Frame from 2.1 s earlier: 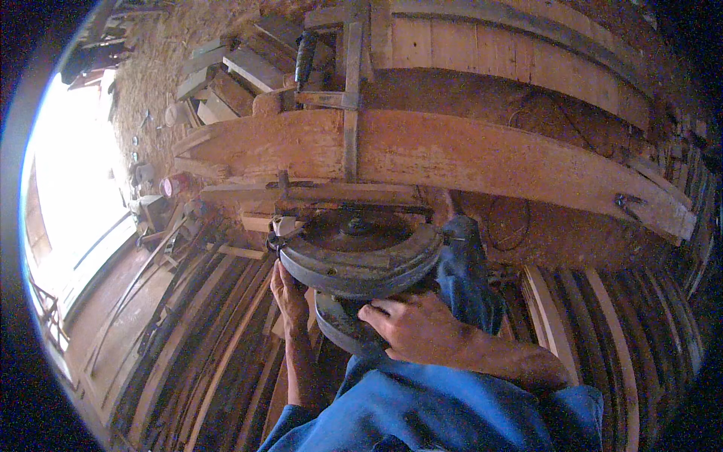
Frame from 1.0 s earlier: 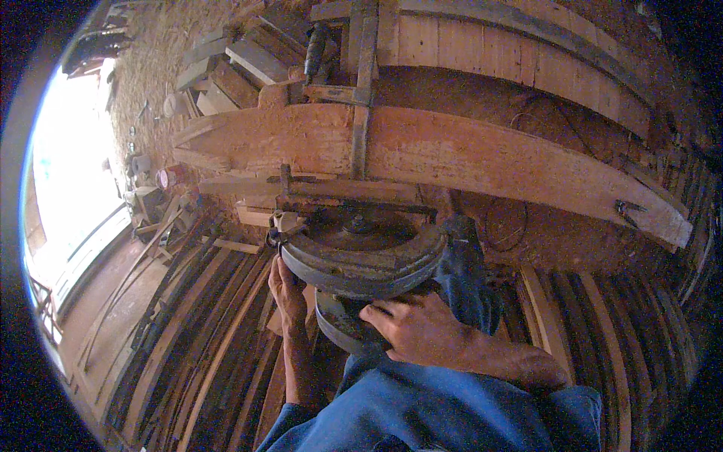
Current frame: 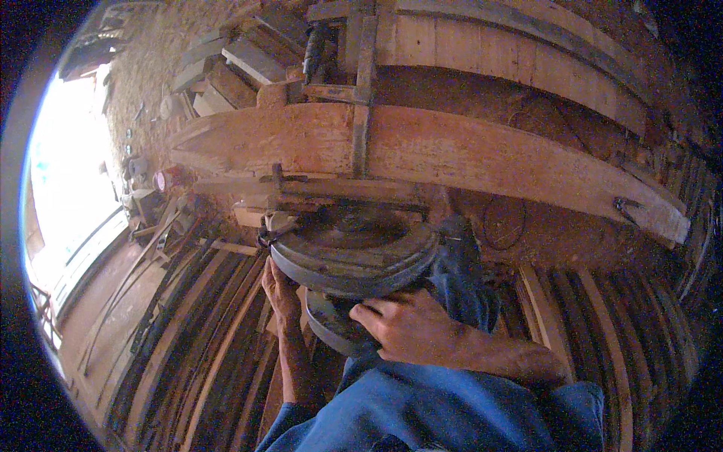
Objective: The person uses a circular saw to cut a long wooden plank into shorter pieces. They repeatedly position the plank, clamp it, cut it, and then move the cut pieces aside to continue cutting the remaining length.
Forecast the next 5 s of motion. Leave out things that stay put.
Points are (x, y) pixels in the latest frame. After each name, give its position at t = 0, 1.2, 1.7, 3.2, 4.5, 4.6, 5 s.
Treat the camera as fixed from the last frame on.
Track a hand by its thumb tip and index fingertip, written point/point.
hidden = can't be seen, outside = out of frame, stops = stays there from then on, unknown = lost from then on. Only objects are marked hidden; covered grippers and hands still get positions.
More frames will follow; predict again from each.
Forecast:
circular saw with wooden guide fence: (349, 263) (319, 261) (289, 259) (209, 319) (152, 273) (144, 272) (111, 253)
left hand: (271, 259)/(286, 254) (251, 255)/(264, 245) (230, 254)/(242, 244) (191, 332)/(197, 325) (131, 278)/(133, 275) (123, 273)/(126, 271) (99, 241)/(105, 234)
right hand: (382, 351)/(358, 313) (342, 346)/(319, 308) (305, 340)/(284, 299) (221, 359)/(202, 344) (162, 264)/(162, 254) (151, 265)/(151, 254) (121, 266)/(116, 258)

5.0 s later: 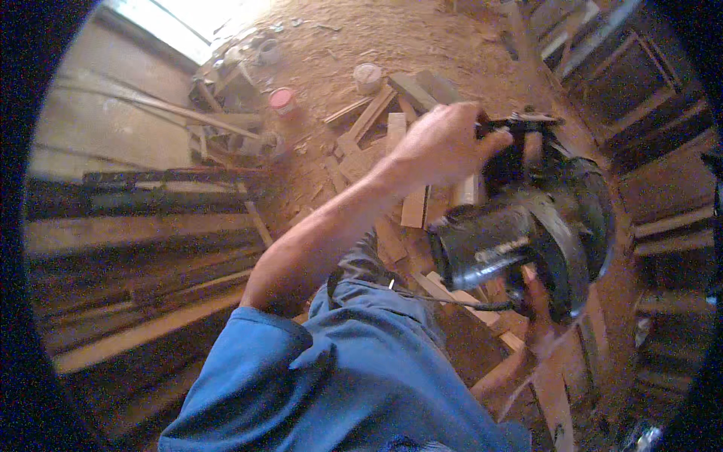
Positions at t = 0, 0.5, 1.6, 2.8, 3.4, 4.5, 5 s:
circular saw with wooden guide fence: (531, 224) (507, 181) (540, 250) (622, 51) (665, 55) (693, 139) (693, 147)
left hand: (504, 137)/(480, 133) (507, 104)/(510, 113) (576, 207)/(575, 213) (649, 82)/(638, 93) unknown
right hand: (537, 279)/(549, 266) (480, 261)/(502, 269) (505, 242)/(518, 267) outside/(571, 2) outside (671, 80)/(678, 82) (674, 86)/(676, 81)

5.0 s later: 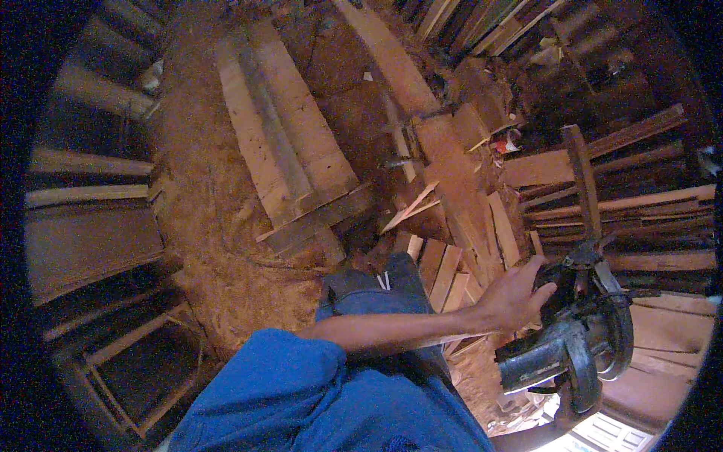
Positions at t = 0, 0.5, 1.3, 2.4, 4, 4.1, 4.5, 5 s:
circular saw with wooden guide fence: (574, 333) (581, 290) (590, 272) (600, 228) (502, 131) (502, 130) (499, 129) (499, 124)
left hand: (551, 288)/(548, 267) (561, 239)/(551, 227) (569, 235)/(558, 222) (576, 191)/(568, 186) (477, 110)/(468, 113) (477, 109)/(468, 112) (475, 107)/(464, 108) (474, 101)/(465, 105)
right hand: (566, 387)/(593, 377) (573, 347)/(603, 343) (583, 324)/(606, 311) (595, 274)/(615, 261) (509, 146)/(516, 145) (509, 146)/(516, 145) (504, 147)/(510, 147) (504, 143)/(511, 139)

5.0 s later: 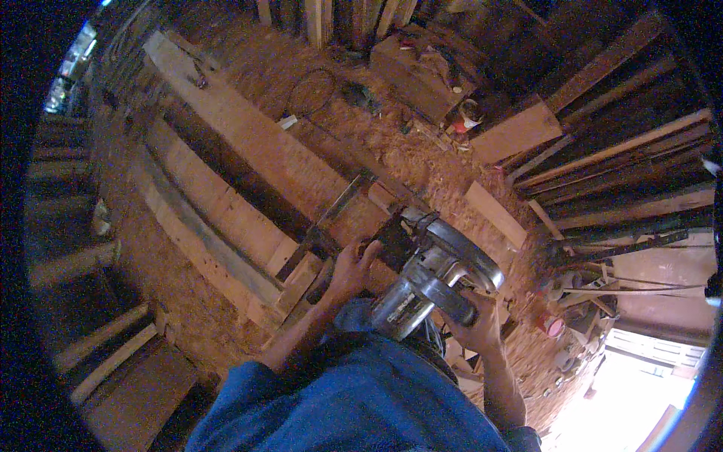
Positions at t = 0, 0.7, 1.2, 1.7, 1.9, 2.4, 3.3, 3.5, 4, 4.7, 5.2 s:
circular saw with wooden guide fence: (430, 269) (427, 258) (424, 250) (415, 238) (415, 240) (412, 235) (407, 236) (403, 237) (395, 243) (381, 250) (374, 252)
left hand: (378, 243)/(371, 243) (373, 231)/(368, 231) (370, 222)/(362, 224) (364, 211)/(359, 210) (363, 212)/(359, 211) (359, 209)/(356, 209) (355, 213)/(348, 215) (350, 214)/(347, 215) (343, 221)/(341, 220) (333, 225)/(333, 222) (325, 226)/(327, 224)
right hand: (441, 317)/(454, 292) (440, 304)/(454, 282) (436, 293)/(449, 274) (430, 282)/(439, 258) (430, 283)/(445, 258) (420, 281)/(440, 254) (416, 280)/(433, 265) (416, 285)/(433, 261) (406, 291)/(424, 269) (398, 301)/(414, 272) (400, 295)/(420, 273)

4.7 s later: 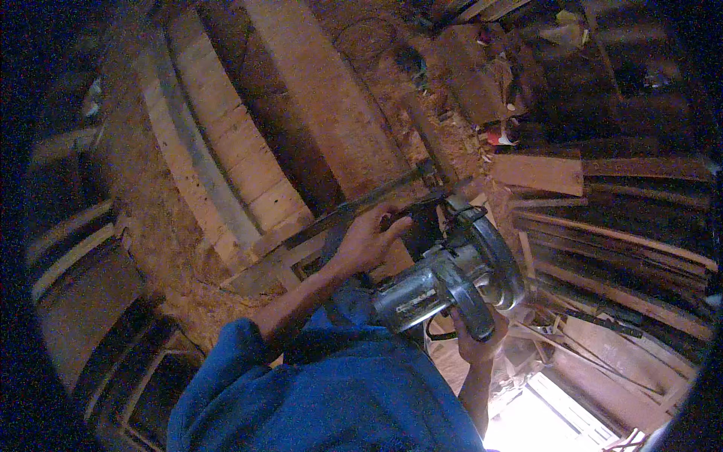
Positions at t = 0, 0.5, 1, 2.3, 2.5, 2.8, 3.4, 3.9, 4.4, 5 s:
circular saw with wooden guide fence: (452, 269) (441, 267) (436, 264) (430, 247) (437, 236) (435, 206) (349, 123) (333, 120) (454, 186) (561, 378)
left hand: (409, 222)/(399, 212) (396, 218)/(389, 210) (390, 216)/(384, 204) (382, 195)/(375, 188) (390, 185)/(379, 183) (388, 162)/(379, 165) (278, 82)/(277, 83) (253, 96)/(252, 102) (343, 121)/(337, 116) (543, 365)/(548, 339)
right hand: (444, 322)/(476, 303) (445, 315)/(479, 304) (441, 315)/(480, 303) (441, 302)/(485, 286) (446, 294)/(488, 277) (448, 261)/(473, 251) (373, 205)/(375, 160) (348, 166)/(347, 115) (472, 295)/(494, 230) (536, 423)/(557, 411)

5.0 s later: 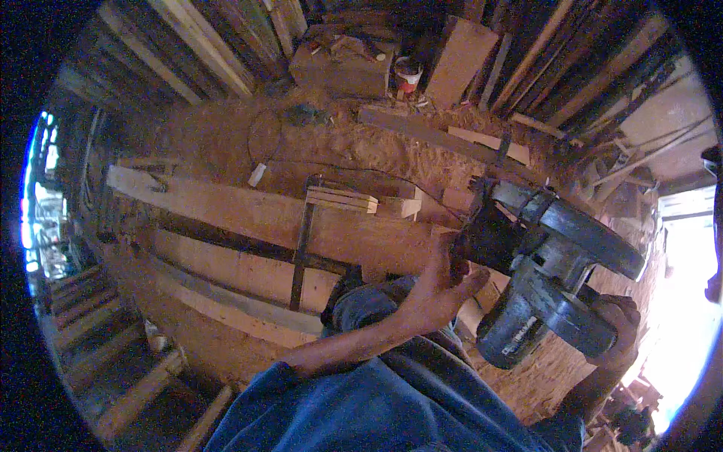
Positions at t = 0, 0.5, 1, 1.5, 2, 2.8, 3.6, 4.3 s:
circular saw with wooden guide fence: (544, 262) (564, 242) (469, 220) (425, 227) (422, 228) (411, 225) (399, 226) (394, 220)
left hand: (480, 272)/(465, 239) (508, 253)/(499, 229) (394, 214)/(396, 217) (345, 228)/(349, 231) (342, 233)/(339, 228) (335, 227)/(330, 224) (322, 232)/(320, 229) (317, 229)/(314, 227)
right hand: (568, 345)/(593, 307) (586, 307)/(595, 278) (506, 271)/(500, 234) (461, 283)/(444, 241) (464, 244)/(445, 227) (449, 255)/(428, 228) (436, 250)/(416, 222) (422, 230)/(406, 213)

